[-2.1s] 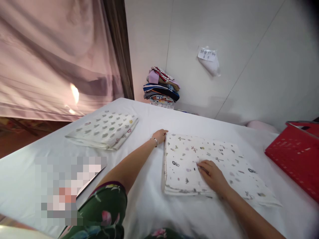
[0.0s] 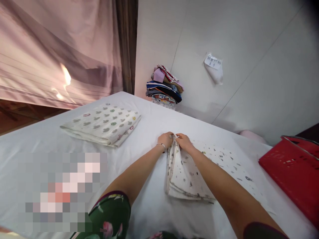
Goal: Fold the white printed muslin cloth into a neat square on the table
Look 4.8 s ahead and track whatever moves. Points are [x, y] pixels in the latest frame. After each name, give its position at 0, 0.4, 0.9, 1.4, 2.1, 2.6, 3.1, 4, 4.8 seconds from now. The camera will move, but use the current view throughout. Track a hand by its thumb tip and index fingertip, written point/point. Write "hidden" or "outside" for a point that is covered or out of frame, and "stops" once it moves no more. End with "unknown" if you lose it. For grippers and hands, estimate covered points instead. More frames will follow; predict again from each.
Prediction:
white muslin cloth with small printed figures: [208, 169] [209, 169] [203, 170] [196, 170] [194, 170] [203, 172] [204, 171] [208, 168] [211, 170]
left hand: [172, 138]/[173, 135] [173, 137]/[174, 135] [170, 137]/[172, 137] [170, 137]/[169, 135] [169, 135]/[168, 135] [168, 137]/[169, 136] [168, 136]/[169, 135] [170, 136]/[173, 134] [172, 141]/[169, 145]
right hand: [177, 140]/[174, 136] [177, 140]/[174, 136] [196, 140]/[194, 138] [239, 154]/[240, 155] [232, 150]/[232, 153] [232, 151]/[232, 154] [231, 149]/[232, 149] [171, 152]/[173, 148] [177, 149]/[175, 150]

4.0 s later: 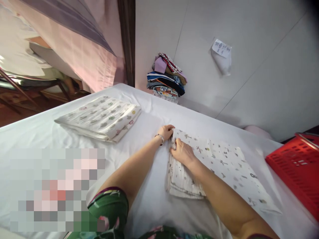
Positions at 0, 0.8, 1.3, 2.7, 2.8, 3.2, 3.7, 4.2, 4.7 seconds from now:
white muslin cloth with small printed figures: [212, 166] [215, 168] [214, 168] [204, 171] stops
left hand: [171, 131]/[175, 129] [173, 137]/[170, 141] [172, 138]/[172, 139] [175, 138]/[173, 140] [175, 137]/[173, 140] [176, 137]/[173, 140] [176, 138]/[173, 141] [178, 140]/[176, 141] [179, 140]/[177, 142]
right hand: [172, 148]/[175, 144] [179, 146]/[177, 146] [177, 145]/[176, 145] [175, 131]/[175, 133] [175, 130]/[174, 132] [173, 129]/[172, 131] [173, 131]/[174, 133] stops

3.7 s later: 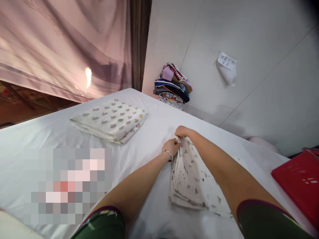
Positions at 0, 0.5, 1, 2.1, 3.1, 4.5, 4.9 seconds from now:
white muslin cloth with small printed figures: [205, 179] [206, 179] [207, 179] [209, 179] [217, 177] stops
right hand: [178, 137]/[178, 138] [180, 138]/[179, 139] [180, 138]/[178, 137] [178, 140]/[181, 144] [183, 146]/[180, 145] [181, 145]/[178, 141] [178, 147]/[177, 143]

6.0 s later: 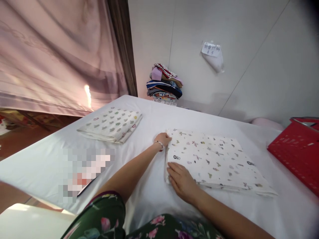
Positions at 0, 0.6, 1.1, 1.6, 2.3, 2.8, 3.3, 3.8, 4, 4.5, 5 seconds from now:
white muslin cloth with small printed figures: [209, 158] [212, 160] [212, 159] [212, 160] [207, 156] [207, 156] [198, 153] [199, 154] [199, 154] [208, 158] [206, 158]
left hand: [171, 138]/[169, 140] [171, 132]/[169, 134] [170, 130]/[168, 132] [170, 131]/[167, 132] [185, 144]/[184, 137] [185, 144]/[183, 137] [188, 177]/[190, 163] [188, 178]/[191, 164] [188, 180]/[190, 166] [188, 183]/[189, 169] [192, 144]/[189, 135]
right hand: [171, 178]/[166, 169] [172, 178]/[166, 170] [172, 178]/[167, 170] [172, 180]/[167, 170] [169, 183]/[167, 167] [217, 184]/[210, 179] [274, 185]/[274, 189] [270, 187]/[270, 189] [268, 185]/[269, 188] [263, 183]/[267, 189] [213, 149]/[213, 143]

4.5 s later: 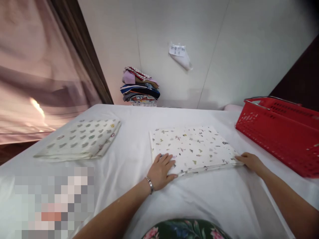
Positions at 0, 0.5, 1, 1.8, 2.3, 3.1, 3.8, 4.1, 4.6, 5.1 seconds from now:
left hand: [176, 176]/[176, 163] [175, 140]/[171, 132] unknown
right hand: [236, 156]/[240, 160] [194, 139]/[194, 134] [184, 133]/[184, 128] [200, 140]/[199, 135] [182, 168]/[175, 158] [173, 168]/[167, 161] stops

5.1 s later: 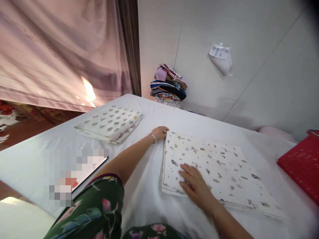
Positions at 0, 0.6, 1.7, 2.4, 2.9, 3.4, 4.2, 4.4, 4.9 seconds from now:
white muslin cloth with small printed figures: [211, 168] [211, 167] [211, 168] [210, 169] [210, 170] [210, 169] [211, 170] [210, 170] [204, 164]
left hand: [166, 134]/[169, 131] [164, 134]/[166, 132] [165, 187]/[161, 188] [163, 187]/[161, 189] [165, 194]/[164, 190] [166, 192]/[165, 188] [161, 195]/[165, 188] [159, 192]/[163, 188] [165, 191]/[164, 187]
right hand: [183, 183]/[178, 172] [182, 184]/[178, 172] [168, 189]/[167, 184] [166, 194]/[168, 192] [170, 189]/[169, 191] [171, 188]/[169, 189] [169, 193]/[169, 195] [167, 195]/[167, 193] [177, 203]/[172, 194]

